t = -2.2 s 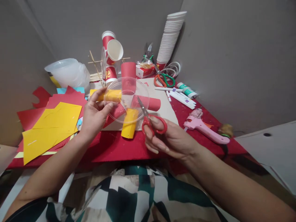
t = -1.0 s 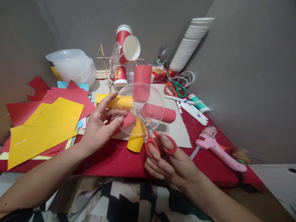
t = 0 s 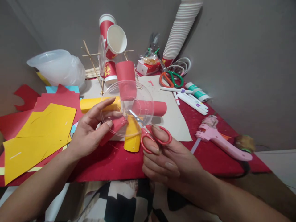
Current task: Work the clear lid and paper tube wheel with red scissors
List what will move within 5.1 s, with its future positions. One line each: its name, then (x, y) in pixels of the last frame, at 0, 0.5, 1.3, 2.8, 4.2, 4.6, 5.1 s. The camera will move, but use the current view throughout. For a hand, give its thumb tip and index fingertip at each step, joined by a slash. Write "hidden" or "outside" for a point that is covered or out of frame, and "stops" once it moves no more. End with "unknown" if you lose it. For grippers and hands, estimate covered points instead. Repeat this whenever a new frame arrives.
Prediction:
clear lid wheel with red and yellow paper tubes: (128, 109) (127, 109) (124, 110) (114, 116) stops
red-handled scissors: (147, 131) (147, 122) (143, 138) (96, 162) (144, 113) (118, 119) (120, 114)
left hand: (115, 121)/(114, 100) (117, 123)/(115, 101) (114, 122)/(108, 99) (88, 156)/(100, 159) (81, 135)/(76, 120) (87, 110)/(85, 98) (106, 109)/(104, 103)
right hand: (152, 126)/(156, 153) (147, 121)/(151, 143) (147, 147)/(161, 154) (143, 173)/(136, 164) (127, 101)/(132, 110) (109, 116)/(110, 119) (112, 117)/(113, 116)

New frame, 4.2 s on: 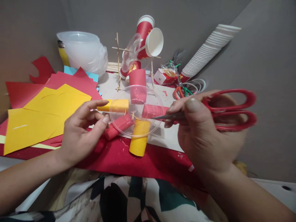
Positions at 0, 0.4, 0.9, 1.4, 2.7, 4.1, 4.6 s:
clear lid wheel with red and yellow paper tubes: (136, 112) (136, 112) (136, 113) (138, 114) (145, 117) (148, 119) (147, 119)
red-handled scissors: (203, 114) (159, 114) (156, 110) (158, 115) (169, 107) (167, 112) (167, 107)
left hand: (108, 121)/(108, 104) (117, 98)/(119, 86) (130, 102)/(131, 96) (129, 105)/(132, 99) (133, 122)/(134, 106) (142, 123)/(144, 112) (142, 123)/(143, 112)
right hand: (186, 98)/(184, 108) (145, 109)/(147, 112) (142, 111)/(144, 111) (144, 118)/(143, 117) (154, 105)/(161, 114) (154, 111)/(165, 119) (154, 104)/(167, 116)

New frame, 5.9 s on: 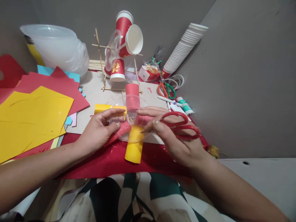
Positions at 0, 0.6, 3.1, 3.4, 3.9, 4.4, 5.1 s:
red-handled scissors: (167, 126) (141, 131) (145, 111) (146, 114) (146, 107) (153, 101) (185, 118)
right hand: (148, 123)/(140, 126) (136, 136)/(126, 130) (130, 110)/(142, 119) (128, 114)/(143, 123) (130, 108)/(140, 118) (135, 102)/(144, 115) (185, 139)/(164, 102)

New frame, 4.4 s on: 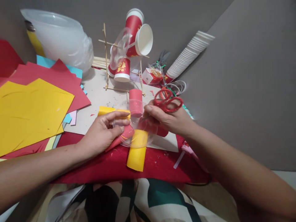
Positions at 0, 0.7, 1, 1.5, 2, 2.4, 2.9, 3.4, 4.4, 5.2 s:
clear lid wheel with red and yellow paper tubes: (135, 124) (137, 122) (138, 123) (137, 124) (135, 122) (134, 127) (135, 135) (140, 126) (140, 126) (133, 125)
red-handled scissors: (162, 105) (202, 127) (173, 129) (164, 123) (155, 118) (156, 108) (167, 114) (186, 117) (184, 125) (130, 118)
left hand: (127, 128)/(130, 116) (130, 127)/(129, 115) (130, 127)/(130, 116) (130, 129)/(131, 118) (130, 129)/(130, 119) (127, 134)/(127, 120) (129, 137)/(127, 123) (135, 132)/(129, 118) (134, 131)/(129, 117) (130, 121)/(129, 130)
right hand: (143, 105)/(151, 119) (204, 152)/(178, 108) (180, 128)/(160, 111) (156, 127)/(152, 126) (153, 122)/(143, 119) (150, 111)/(145, 117) (161, 112)/(151, 112) (195, 115)/(181, 106) (187, 123)/(172, 111) (130, 127)/(125, 105)

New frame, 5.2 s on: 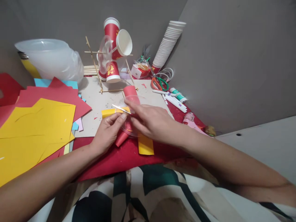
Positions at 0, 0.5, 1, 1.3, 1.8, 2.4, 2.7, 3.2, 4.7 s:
red-handled scissors: (129, 113) (127, 123) (127, 123) (144, 114) (165, 118) (158, 120) (155, 119) (150, 116) (153, 117)
left hand: (129, 114)/(131, 122) (131, 117)/(132, 121) (133, 117)/(132, 124) (133, 121)/(133, 119) (131, 122)/(132, 119) stops
right hand: (131, 120)/(123, 103) (135, 119)/(132, 117) (129, 129)/(135, 130) (142, 119)/(147, 122) (167, 121)/(177, 132) (159, 114)/(170, 132) (155, 112)/(170, 131) (145, 111)/(161, 125) (158, 125)/(172, 119)

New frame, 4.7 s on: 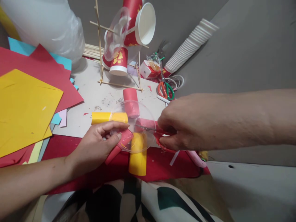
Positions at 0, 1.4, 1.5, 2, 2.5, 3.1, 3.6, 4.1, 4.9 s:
red-handled scissors: (156, 131) (163, 125) (161, 118) (134, 122) hidden (248, 65) (177, 108) (157, 113) (159, 119)
left hand: (127, 133)/(129, 129) (121, 136)/(119, 116) (119, 137)/(117, 117) (151, 119)/(137, 122) unknown
right hand: (160, 142)/(182, 143) (165, 135)/(184, 146) (162, 129)/(177, 140) (139, 134)/(143, 136) (188, 103)/(160, 89) (279, 35)/(214, 63) (163, 108)/(168, 117) (147, 114)/(155, 123) (147, 120)/(147, 126)

